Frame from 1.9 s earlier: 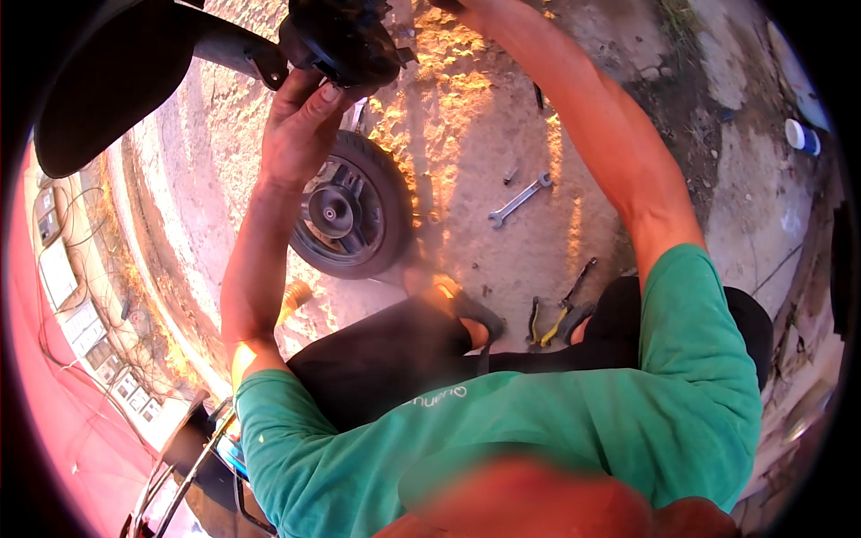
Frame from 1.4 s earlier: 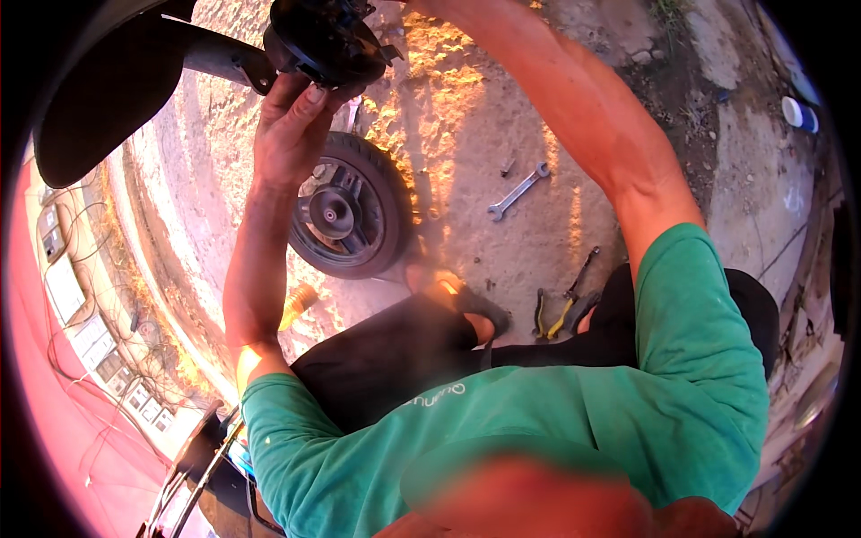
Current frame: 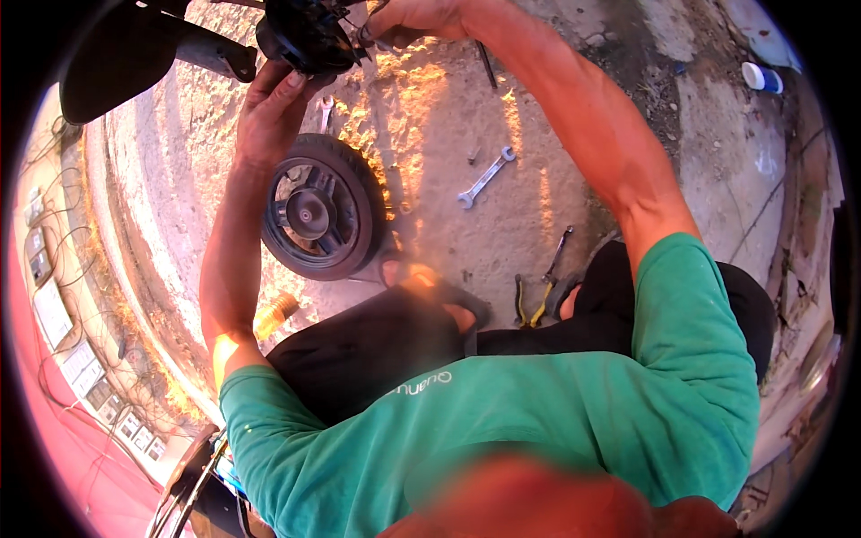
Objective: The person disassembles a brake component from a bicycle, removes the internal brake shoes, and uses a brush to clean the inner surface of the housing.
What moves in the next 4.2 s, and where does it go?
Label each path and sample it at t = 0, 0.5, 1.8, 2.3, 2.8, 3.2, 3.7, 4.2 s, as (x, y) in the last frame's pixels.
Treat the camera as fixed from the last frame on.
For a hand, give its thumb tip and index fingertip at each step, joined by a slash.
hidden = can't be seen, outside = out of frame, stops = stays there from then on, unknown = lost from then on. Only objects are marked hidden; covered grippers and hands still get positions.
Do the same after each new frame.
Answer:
left hand: (292, 76)/(309, 46) (276, 75)/(292, 42) (281, 56)/(298, 30) (275, 54)/(287, 27) (273, 53)/(289, 31) (276, 51)/(290, 28) (273, 53)/(285, 32) (272, 62)/(282, 36)
right hand: (361, 34)/(334, 9) (332, 8)/(332, 13) (347, 24)/(334, 15) (337, 18)/(329, 19) (356, 24)/(343, 22) (359, 33)/(345, 25) (371, 48)/(346, 33) (353, 31)/(345, 16)

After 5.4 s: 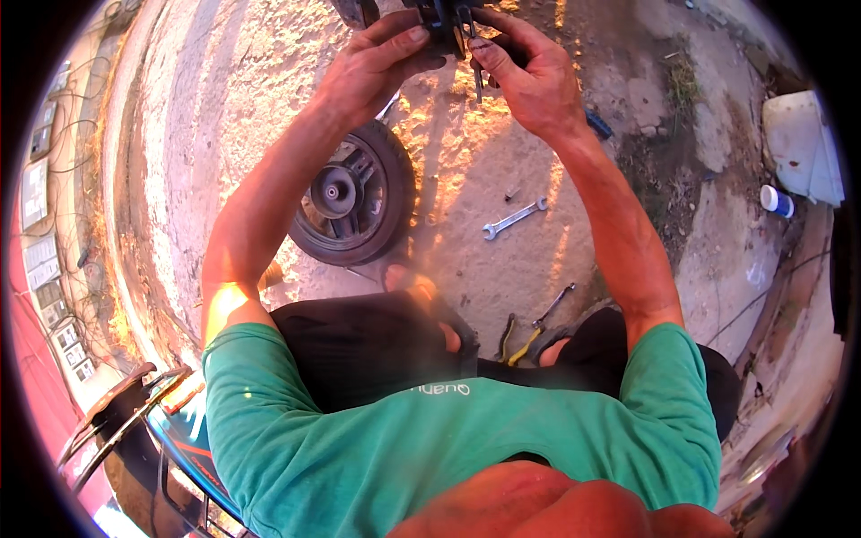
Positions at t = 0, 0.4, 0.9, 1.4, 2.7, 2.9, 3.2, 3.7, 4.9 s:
right hand: (474, 44)/(474, 16) (476, 50)/(475, 20) (486, 40)/(477, 17) (487, 72)/(480, 67) (478, 40)/(474, 15) (476, 43)/(477, 16) stops

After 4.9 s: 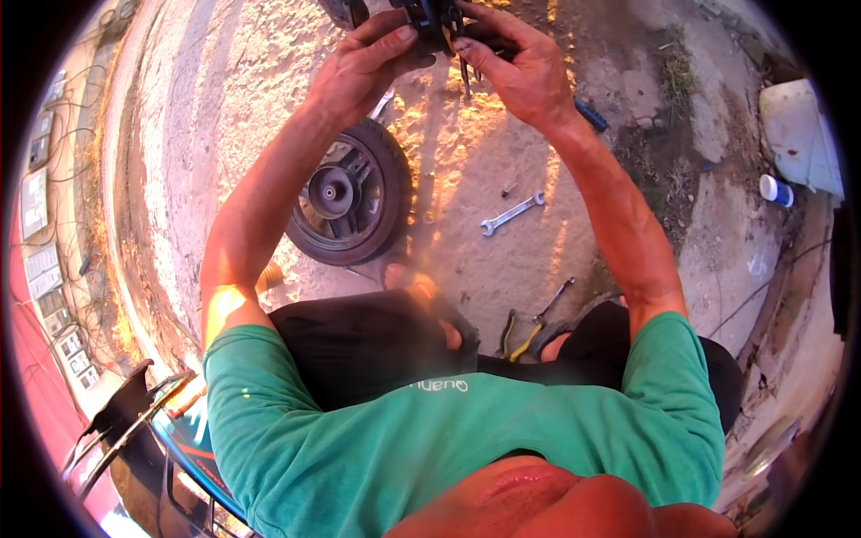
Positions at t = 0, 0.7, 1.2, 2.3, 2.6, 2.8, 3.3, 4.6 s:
right hand: (465, 44)/(466, 8) (469, 39)/(469, 1) (471, 39)/outside (464, 45)/(463, 13) (467, 47)/(470, 11) (469, 45)/(470, 16) (465, 45)/(463, 14) (473, 63)/(458, 57)

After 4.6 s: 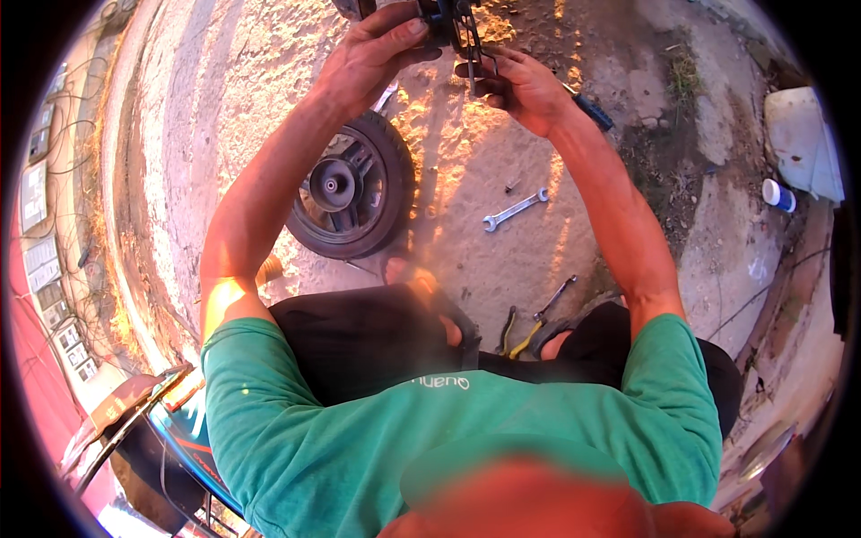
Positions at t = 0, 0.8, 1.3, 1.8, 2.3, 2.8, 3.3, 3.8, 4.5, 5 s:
round black drum brake assembly: (445, 17) (444, 17) (445, 18) (445, 17) (446, 17) (443, 16) (445, 23) (443, 38) (431, 60) (429, 82)
left hand: (417, 21)/(426, 9) (415, 22)/(427, 11) (416, 21)/(427, 10) (418, 21)/(429, 9) (416, 21)/(429, 9) (419, 22)/(431, 10) (410, 37)/(422, 23) (428, 65)/(438, 46) (422, 110)/(431, 71) (409, 132)/(425, 99)
right hand: (481, 57)/(466, 51) (488, 45)/(465, 56) (488, 45)/(465, 55) (486, 43)/(464, 55) (486, 46)/(467, 58) (491, 22)/(490, 6) (477, 38)/(477, 27) (464, 77)/(479, 53) (458, 118)/(491, 72) (440, 146)/(479, 102)

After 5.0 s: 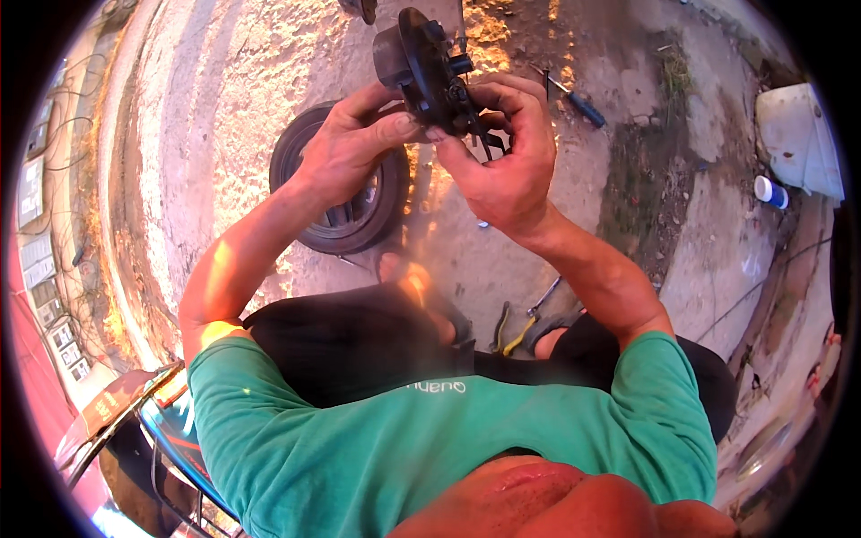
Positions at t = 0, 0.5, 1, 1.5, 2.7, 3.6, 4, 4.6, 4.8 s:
round black drum brake assembly: (428, 71) (363, 109) (377, 105) (407, 117) (618, 149) (639, 412) (616, 429) (612, 411) (612, 409)
left hand: (408, 119)/(424, 90) (324, 172)/(332, 133) (331, 175)/(354, 124) (370, 195)/(387, 143) (598, 148)/(608, 160) (629, 420)/(629, 408) (630, 424)/(614, 427) (626, 402)/(609, 411) (630, 400)/(610, 408)
right hand: (437, 133)/(475, 89) (392, 169)/(423, 110) (435, 168)/(459, 138) (448, 191)/(494, 126) (625, 150)/(633, 147) (625, 421)/(644, 412) (606, 435)/(620, 434) (604, 418)/(617, 419) (604, 417)/(617, 419)

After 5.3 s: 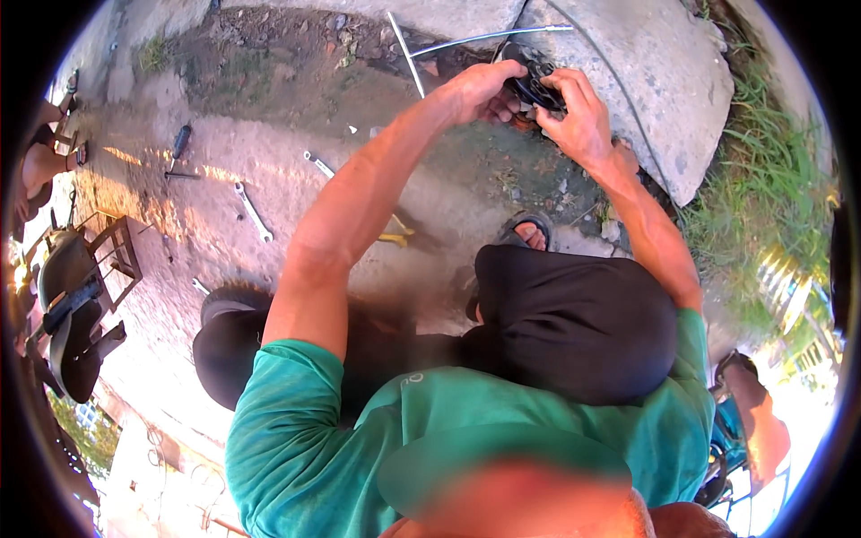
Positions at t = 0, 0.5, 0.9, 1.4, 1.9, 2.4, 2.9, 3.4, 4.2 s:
yellow-handled pliers: (400, 234) (400, 234) (400, 234) (400, 234) (400, 234) (400, 234) (400, 234) (394, 228) (481, 103)
left hand: (522, 69)/(525, 95) (521, 72)/(527, 89) (527, 80)/(502, 101) (514, 86)/(490, 89) (520, 93)/(519, 81) (516, 92)/(517, 78) (468, 154)/(473, 122) (358, 232)/(386, 218) (464, 129)/(455, 112)
right hand: (543, 102)/(548, 82) (544, 99)/(543, 80) (547, 103)/(545, 86) (542, 107)/(534, 92) (534, 112)/(532, 91) (541, 106)/(543, 87) stops

